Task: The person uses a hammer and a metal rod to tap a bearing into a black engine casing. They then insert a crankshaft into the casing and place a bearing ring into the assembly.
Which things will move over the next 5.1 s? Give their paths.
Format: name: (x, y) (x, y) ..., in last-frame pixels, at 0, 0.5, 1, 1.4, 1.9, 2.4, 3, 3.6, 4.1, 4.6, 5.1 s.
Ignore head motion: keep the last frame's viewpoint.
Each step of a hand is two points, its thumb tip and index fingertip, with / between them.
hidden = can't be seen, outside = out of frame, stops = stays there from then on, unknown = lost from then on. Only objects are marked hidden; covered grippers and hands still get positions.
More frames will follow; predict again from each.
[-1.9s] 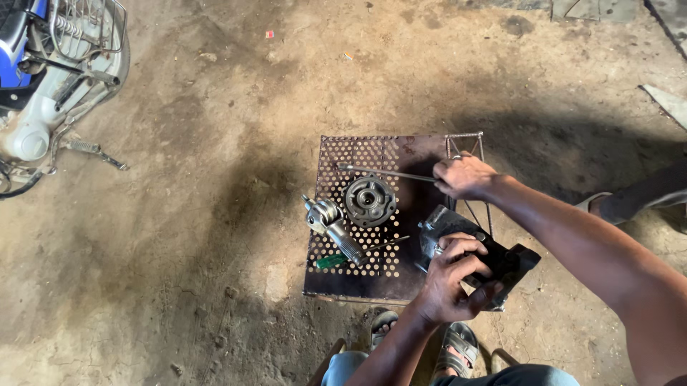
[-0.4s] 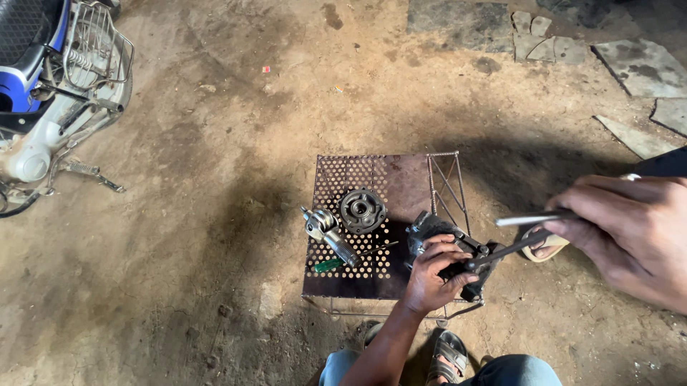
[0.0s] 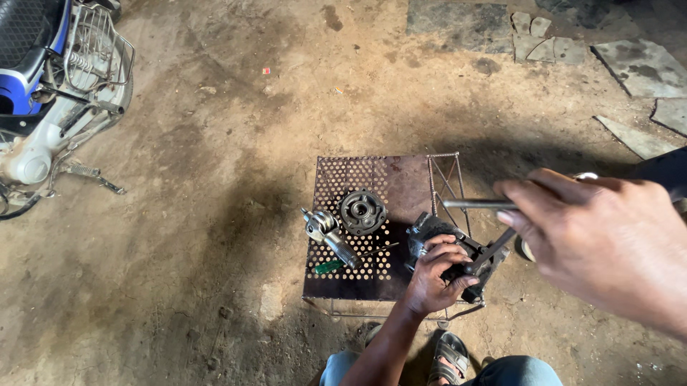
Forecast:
T-handle socket wrench: (498, 244) (484, 252) (442, 251) (494, 245) (499, 229) (532, 192) (543, 193) (527, 207) (516, 211) (479, 194) (394, 213)
black metal casing: (451, 252) (450, 254) (431, 244) (446, 257) (448, 250) (457, 249) (454, 244) (454, 247) (457, 251) (458, 250) (445, 234)
left hand: (479, 284)/(465, 264) (480, 288)/(467, 270) (463, 280)/(468, 259) (480, 290)/(467, 273) (482, 280)/(466, 262) (481, 276)/(470, 260) (481, 268)/(466, 263) (481, 270)/(467, 260) (452, 254)/(452, 245) (458, 251)/(444, 241) (452, 260)/(450, 248)
right hand: (520, 219)/(524, 196) (516, 235)/(476, 167) (447, 252)/(447, 231) (502, 237)/(494, 213) (509, 222)/(504, 209) (557, 176)/(555, 144) (668, 180)/(566, 148) (604, 169)/(554, 140) (603, 166)/(567, 215) (469, 194)/(458, 196) (366, 246)/(369, 249)

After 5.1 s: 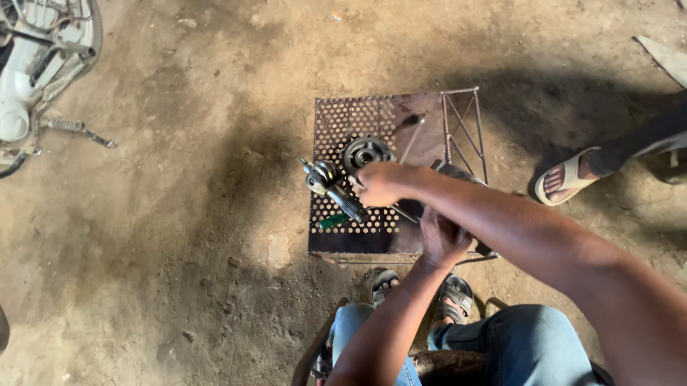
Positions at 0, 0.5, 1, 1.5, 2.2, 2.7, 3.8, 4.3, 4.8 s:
T-handle socket wrench: (404, 161) (417, 158) (431, 163) stops
black metal casing: (459, 182) (456, 180) (468, 214) (477, 201) stops
left hand: (466, 209)/(464, 197) (481, 217)/(453, 186) (468, 204)/(466, 194) (471, 197)/(450, 202) (477, 189)/(472, 184) stops
right hand: (374, 197)/(377, 199) (391, 228)/(383, 214) (410, 169)/(405, 155) (505, 197)/(511, 189) (498, 207)/(505, 201) (500, 205)/(506, 202) (507, 210)/(510, 200) stops

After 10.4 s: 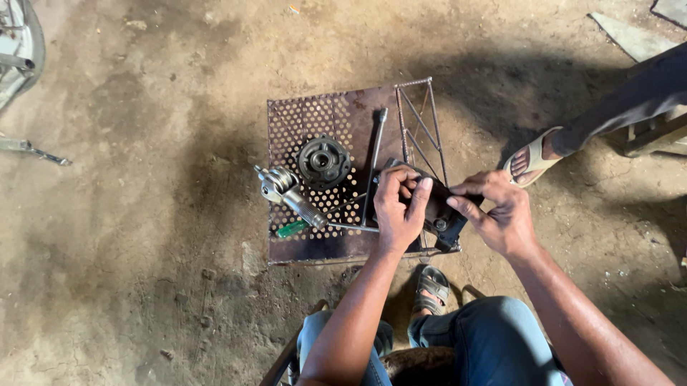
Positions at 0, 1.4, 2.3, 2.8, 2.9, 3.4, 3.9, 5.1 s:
left hand: (427, 181)/(415, 177) (340, 214)/(348, 209) (347, 192)/(348, 186) (414, 211)/(413, 198) (416, 210)/(413, 201) (416, 212)/(414, 205) (415, 210)/(413, 202) (414, 215)/(414, 195)

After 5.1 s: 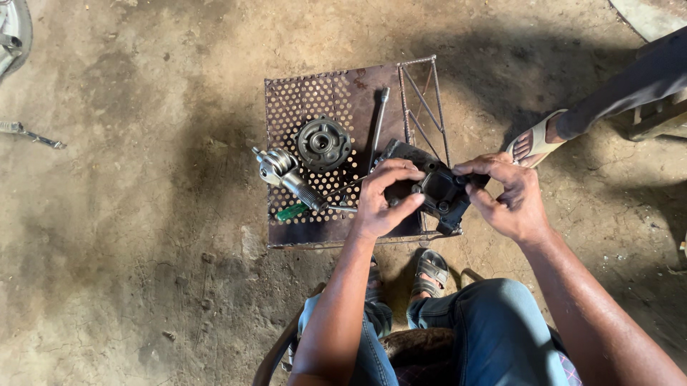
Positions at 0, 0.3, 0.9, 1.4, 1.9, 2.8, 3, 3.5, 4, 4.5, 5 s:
left hand: (418, 198)/(419, 178) (420, 197)/(415, 184) (424, 197)/(416, 181) (418, 199)/(420, 179) (418, 199)/(418, 183) (424, 199)/(419, 181) (426, 192)/(421, 173) (391, 171)/(393, 156) (357, 203)/(357, 190) stops
right hand: (463, 188)/(460, 169) (460, 188)/(460, 170) (458, 188)/(460, 166) (457, 191)/(462, 166) (463, 190)/(462, 175) (474, 174)/(469, 170) (473, 178)/(472, 166) (454, 187)/(454, 176) stops

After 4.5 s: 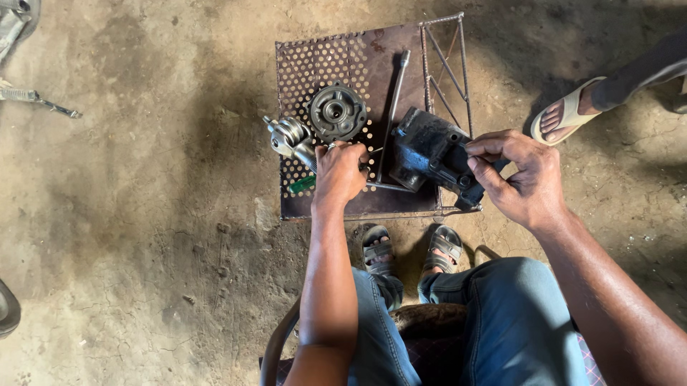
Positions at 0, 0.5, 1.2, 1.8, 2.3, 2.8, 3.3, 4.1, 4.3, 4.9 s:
left hand: (366, 174)/(365, 161) (370, 177)/(367, 161) (439, 176)/(439, 155) (436, 173)/(435, 155) (437, 173)/(435, 156) (436, 175)/(434, 158) (437, 175)/(435, 158) (426, 160)/(432, 149) (424, 160)/(433, 147) (368, 155)/(365, 147)
right hand: (474, 163)/(473, 151) (475, 162)/(475, 152) (457, 196)/(462, 175) (458, 197)/(464, 176) (460, 197)/(461, 178) (458, 199)/(465, 180) (459, 202)/(464, 180) (461, 198)/(460, 181) (461, 199)/(460, 181) (465, 196)/(464, 177)

